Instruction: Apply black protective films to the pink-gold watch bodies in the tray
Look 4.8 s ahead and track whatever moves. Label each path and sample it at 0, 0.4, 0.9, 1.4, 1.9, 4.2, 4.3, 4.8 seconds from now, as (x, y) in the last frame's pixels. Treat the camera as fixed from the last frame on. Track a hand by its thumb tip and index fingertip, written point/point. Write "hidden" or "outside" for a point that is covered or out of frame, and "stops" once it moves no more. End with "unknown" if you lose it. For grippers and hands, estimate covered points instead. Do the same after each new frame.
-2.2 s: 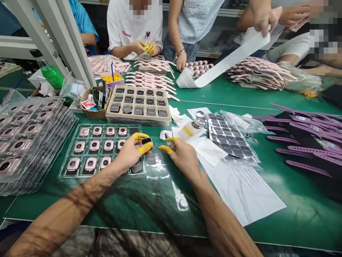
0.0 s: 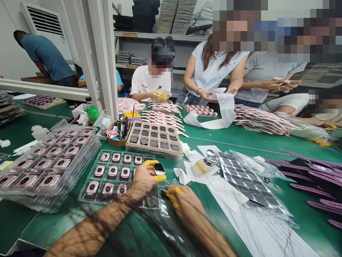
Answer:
pink-gold watch body: (159, 168) (160, 170) (166, 180) (166, 182) (168, 183) (153, 155) (152, 156) (150, 161)
nearly empty clear backing sheet: hidden (180, 215) (178, 221) (181, 223) stops
left hand: (170, 181)/(160, 164) (170, 182)/(160, 165) (173, 193)/(168, 173) (171, 192)/(169, 176) (170, 193)/(169, 185) (163, 154)/(159, 148) (156, 155)/(152, 151) (141, 160)/(140, 153)

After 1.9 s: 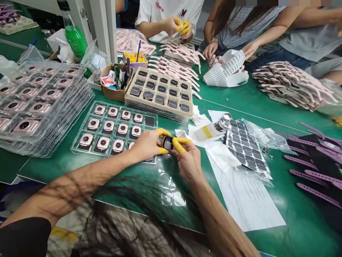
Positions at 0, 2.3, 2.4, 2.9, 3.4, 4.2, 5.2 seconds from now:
pink-gold watch body: (166, 142) (156, 112) (154, 113) (150, 119) stops
pink-gold watch body: (138, 118) hidden hidden hidden (150, 109) (163, 130) (166, 135)
small white wipe: (181, 133) (181, 133) (181, 133) (181, 133) (181, 133) (180, 131) (196, 144)
left hand: (167, 152)/(168, 145) (167, 112)/(164, 105) (158, 113)/(154, 108) (140, 118)/(139, 110) (161, 112)/(154, 112) (171, 128)/(164, 120) (175, 146)/(165, 128)
right hand: (173, 140)/(175, 141) (199, 140)/(197, 133) (180, 140)/(176, 135) (172, 143)/(167, 140) (172, 141)/(168, 136) (189, 137)/(186, 138) (199, 140)/(190, 139)

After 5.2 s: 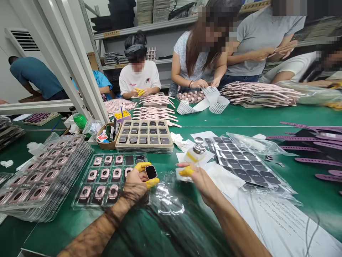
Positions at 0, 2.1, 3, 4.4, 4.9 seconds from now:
pink-gold watch body: (151, 172) (159, 178) (142, 152) (138, 149) (137, 150)
small white wipe: (183, 174) (162, 176) (153, 157) stops
nearly empty clear backing sheet: (169, 196) (169, 196) (168, 185) (163, 185) (163, 185)
left hand: (160, 181)/(150, 165) (166, 189)/(163, 173) (150, 160)/(141, 147) (147, 157)/(137, 145) (145, 159)/(137, 148)
right hand: (182, 170)/(175, 170) (162, 171)/(165, 174) (155, 193)/(155, 179) (284, 178)/(299, 176) (266, 141)/(274, 138)

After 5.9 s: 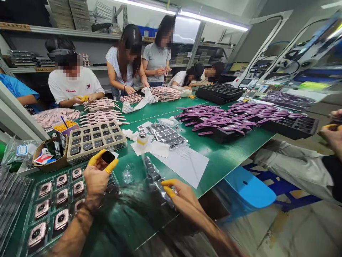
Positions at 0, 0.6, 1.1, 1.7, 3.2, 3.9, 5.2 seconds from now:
pink-gold watch body: (108, 156) (140, 174) (137, 172) (126, 166) (110, 161) (88, 167) hidden
pink-gold watch body: (94, 179) (94, 179) (94, 179) (94, 179) (94, 179) (94, 179) (96, 162)
clear sheet of black films: (157, 181) (137, 187) (135, 183) (133, 182) stops
black protective film: hidden hidden hidden (132, 159) (110, 161) hidden hidden
left hand: (118, 160)/(107, 153) (149, 181)/(141, 169) (147, 178)/(139, 168) (132, 173)/(126, 161) (116, 167)/(110, 157) (92, 167)/(91, 166) (105, 162)/(105, 159)
right hand: (165, 185)/(163, 183) (154, 206)/(147, 192) (153, 190)/(151, 194) (128, 153)/(130, 154) unknown

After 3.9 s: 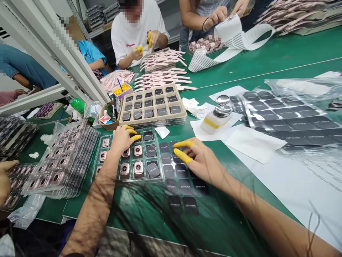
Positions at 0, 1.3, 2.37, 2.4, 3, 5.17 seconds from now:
pink-gold watch body: (138, 151) (139, 136) (169, 147) (170, 149) (160, 153) (182, 161)
small white wipe: (162, 132) (162, 132) (162, 132) (162, 132) (163, 152) (182, 140)
clear sheet of black films: (182, 175) (182, 175) (182, 175) (182, 175) (182, 175) (192, 211)
left hand: (138, 136)/(137, 134) (149, 139)/(150, 134) (179, 162)/(168, 142) (180, 163)/(169, 143) (176, 163)/(170, 145) (199, 173)/(185, 156)
right hand: (177, 151)/(175, 151) (219, 143)/(225, 138) (199, 139)/(200, 142) (191, 138)/(192, 140) (170, 148)/(170, 145) (206, 227)/(215, 228)

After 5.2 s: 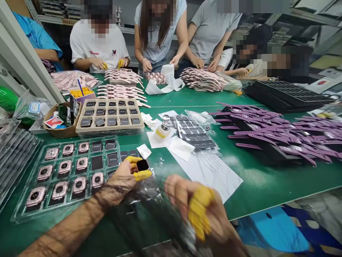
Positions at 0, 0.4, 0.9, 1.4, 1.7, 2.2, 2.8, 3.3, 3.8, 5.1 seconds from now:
pink-gold watch body: (143, 166) (131, 157) (134, 162) (134, 162) (133, 162) (132, 159) (97, 164) stops
pink-gold watch body: (98, 180) (98, 180) (98, 180) (98, 180) (98, 180) (98, 180) (98, 180) (95, 163) (130, 159) (143, 160)
small white wipe: (144, 151) (144, 151) (144, 151) (144, 151) (144, 151) (144, 151) hidden hidden (152, 149) (149, 151)
clear sheet of black films: (150, 211) (141, 185) stops
black protective film: hidden (139, 157) (134, 162) (135, 162) (134, 162) (132, 159) hidden hidden hidden hidden
left hand: (155, 174)/(144, 162) (136, 167)/(133, 152) (138, 172)/(136, 157) (136, 172)/(136, 156) (136, 172)/(136, 157) (141, 165)/(136, 157) (96, 160)/(94, 157) (106, 167)/(107, 163) (139, 154)/(135, 154) (149, 170)/(142, 157)
right hand: (161, 219)/(166, 217) (138, 153)/(141, 152) (134, 157)/(138, 157) (134, 158)/(138, 157) (133, 158)/(137, 157) (134, 156)/(136, 155) (140, 151)/(140, 153) (138, 153)/(136, 153) (156, 148)/(151, 152) (140, 198)/(136, 186)

